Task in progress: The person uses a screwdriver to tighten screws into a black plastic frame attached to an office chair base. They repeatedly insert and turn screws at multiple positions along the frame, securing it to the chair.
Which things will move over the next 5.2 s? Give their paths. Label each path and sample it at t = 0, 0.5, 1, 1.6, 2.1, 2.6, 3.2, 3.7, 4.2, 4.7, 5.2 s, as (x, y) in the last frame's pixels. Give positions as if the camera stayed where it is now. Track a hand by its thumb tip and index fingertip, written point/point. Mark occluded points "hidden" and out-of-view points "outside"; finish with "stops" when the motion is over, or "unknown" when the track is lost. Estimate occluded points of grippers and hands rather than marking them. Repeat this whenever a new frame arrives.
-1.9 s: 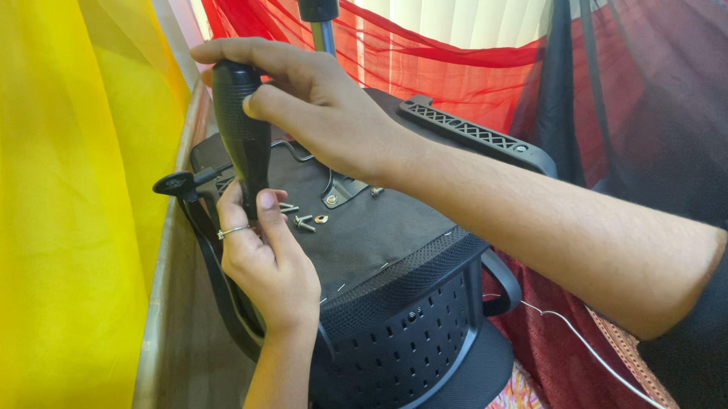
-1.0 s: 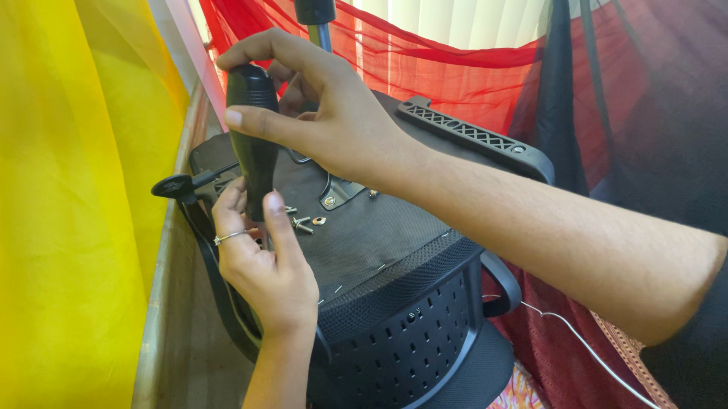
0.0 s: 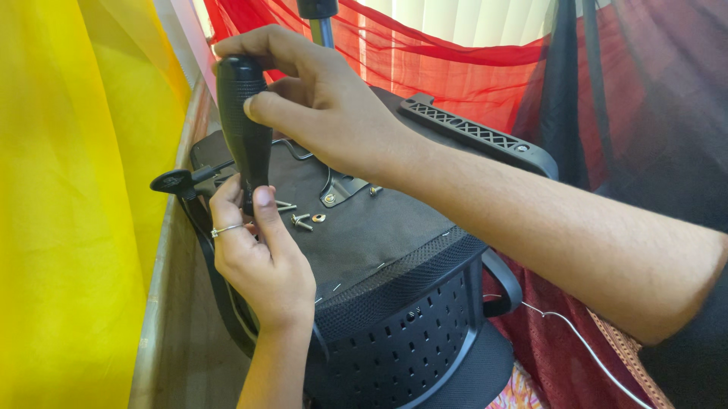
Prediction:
black-handled screwdriver: (250, 157) (252, 158) (257, 158) (254, 153) (260, 155) (265, 153) (263, 153) (269, 157) (253, 162) (237, 177) (275, 176)
left hand: (262, 186)/(248, 175) (274, 183)/(245, 174) (260, 188)/(247, 167) (266, 189)/(248, 173) (272, 187)/(257, 181) (254, 192)/(260, 179) (267, 185)/(256, 181) (285, 188)/(263, 179) (261, 195)/(242, 179) (254, 210)/(232, 200) (269, 204)/(249, 196)
right hand: (244, 109)/(220, 52) (241, 110)/(219, 57) (242, 117)/(227, 49) (246, 112)/(220, 46) (230, 115)/(218, 54) (240, 112)/(230, 56) (233, 112)/(223, 47) (255, 120)/(242, 56) (265, 127)/(245, 61) (252, 146)/(223, 82) (284, 137)/(264, 80)

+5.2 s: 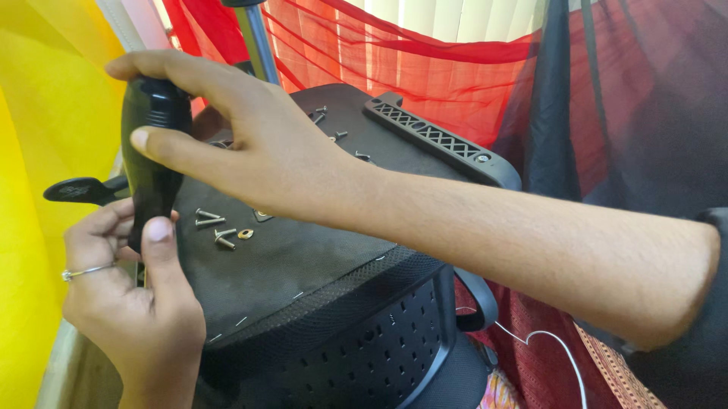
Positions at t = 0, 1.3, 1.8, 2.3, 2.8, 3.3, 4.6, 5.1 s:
black-handled screwdriver: (154, 191) (334, 112) (310, 130) (332, 149) (351, 153) (339, 173) (331, 165) (168, 178)
brass-headed screw: hidden (178, 325) (168, 328) (173, 333) hidden hidden (149, 361) (149, 361)
left hand: (157, 223)/(136, 213) (157, 309)/(156, 304) (165, 327)/(155, 325) (169, 340)/(138, 336) (169, 338)/(135, 317) (169, 343)/(128, 312) (102, 296)/(90, 289) (156, 280)/(171, 263)
right hand: (141, 145)/(116, 71) (338, 51)/(336, 47) (284, 87)/(296, 42) (336, 112)/(358, 74) (369, 124)/(387, 100) (351, 127)/(370, 103) (346, 121)/(363, 99) (140, 117)/(152, 56)

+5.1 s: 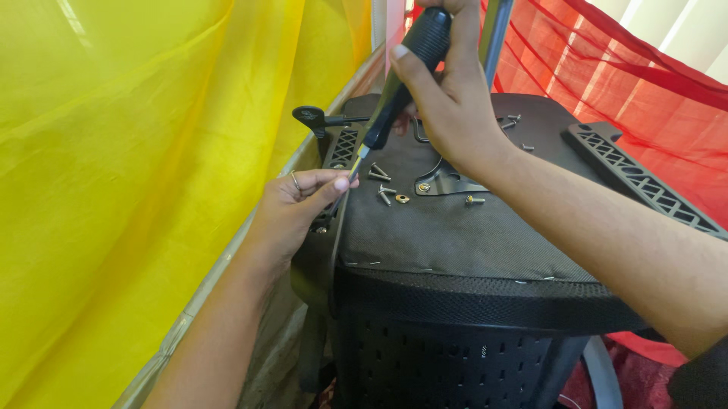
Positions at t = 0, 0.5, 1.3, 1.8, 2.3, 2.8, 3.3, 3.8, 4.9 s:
black-handled screwdriver: (389, 108) (355, 108) (314, 110) (320, 107) (321, 109) (326, 106) (318, 114) stops
left hand: (344, 181)/(354, 177) (329, 184)/(336, 182) (331, 182)/(332, 178) (331, 180)/(344, 184) (329, 183)/(333, 175) (320, 179)/(337, 177) (318, 180)/(331, 174) (316, 179)/(336, 185) (321, 186)/(340, 175)
right hand: (399, 54)/(428, 11) (352, 67)/(366, 12) (290, 74)/outside (310, 50)/(317, 4) (304, 49)/outside (309, 50)/outside (285, 58)/outside (295, 51)/outside (301, 67)/outside

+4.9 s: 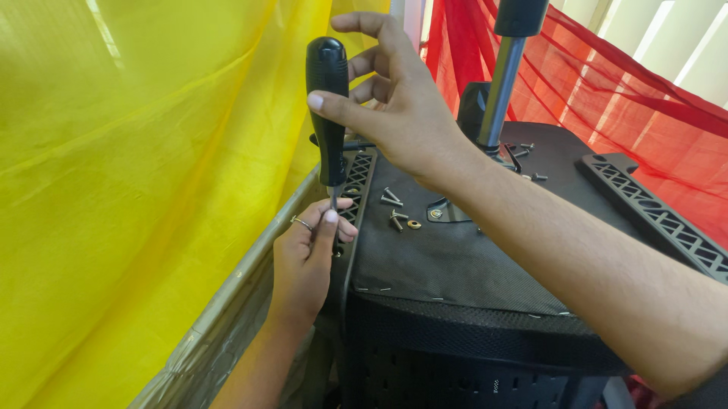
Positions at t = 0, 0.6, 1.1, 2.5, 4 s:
black-handled screwdriver: (331, 142) (332, 142) (331, 143) (337, 140) (386, 153)
left hand: (334, 211)/(352, 201) (337, 211)/(355, 208) (337, 211)/(352, 205) (334, 212)/(347, 203) (320, 255)/(321, 229)
right hand: (323, 105)/(339, 29) (340, 163)/(317, 118) (325, 157)/(312, 139) (328, 161)/(323, 125) (375, 152)/(377, 147)

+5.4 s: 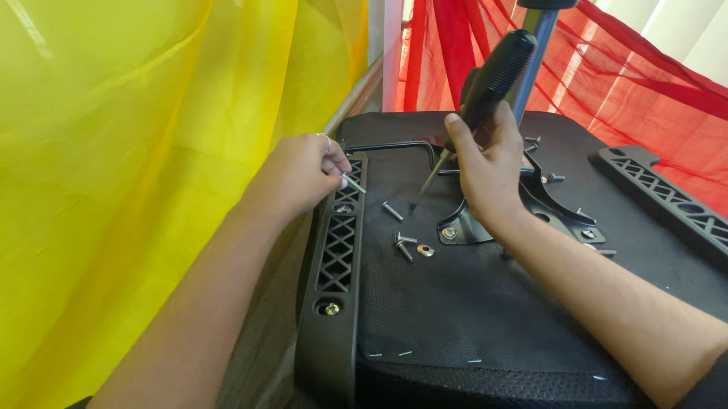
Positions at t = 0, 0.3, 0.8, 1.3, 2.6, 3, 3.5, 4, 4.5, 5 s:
black-handled screwdriver: (469, 119) (476, 124) (475, 123) (474, 125) (330, 111) (331, 108) stops
long silver screw: (354, 183) (336, 201) (342, 204) (345, 207) (336, 216) (336, 214) (339, 215) stops
left hand: (336, 181)/(344, 173) (320, 195)/(332, 189) (333, 200)/(344, 198) (339, 208)/(340, 198) (341, 172)/(330, 168) (340, 168)/(332, 163) (346, 170)/(335, 155) (342, 173)/(332, 146) (332, 174)/(343, 165) (343, 171)/(340, 160)
right hand: (452, 117)/(464, 108) (461, 118)/(473, 112) (459, 123)/(472, 114) (460, 124)/(471, 112) (314, 134)/(326, 92) (332, 124)/(309, 97) (309, 137)/(330, 122) (320, 133)/(326, 115) (346, 123)/(321, 104) (325, 128)/(316, 100)

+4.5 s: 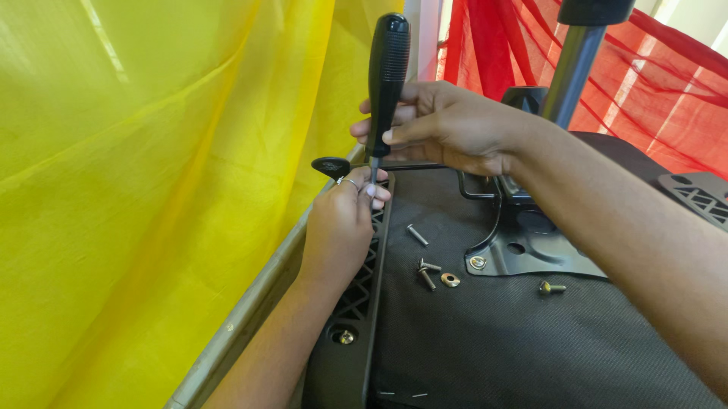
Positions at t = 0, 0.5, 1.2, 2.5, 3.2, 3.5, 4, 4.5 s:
right hand: (389, 135)/(365, 114) (367, 140)/(359, 111) (379, 127)/(362, 94) (372, 129)/(361, 106) (360, 136)/(358, 123) (367, 138)/(365, 125) (379, 137)/(363, 120) (367, 142)/(354, 104)

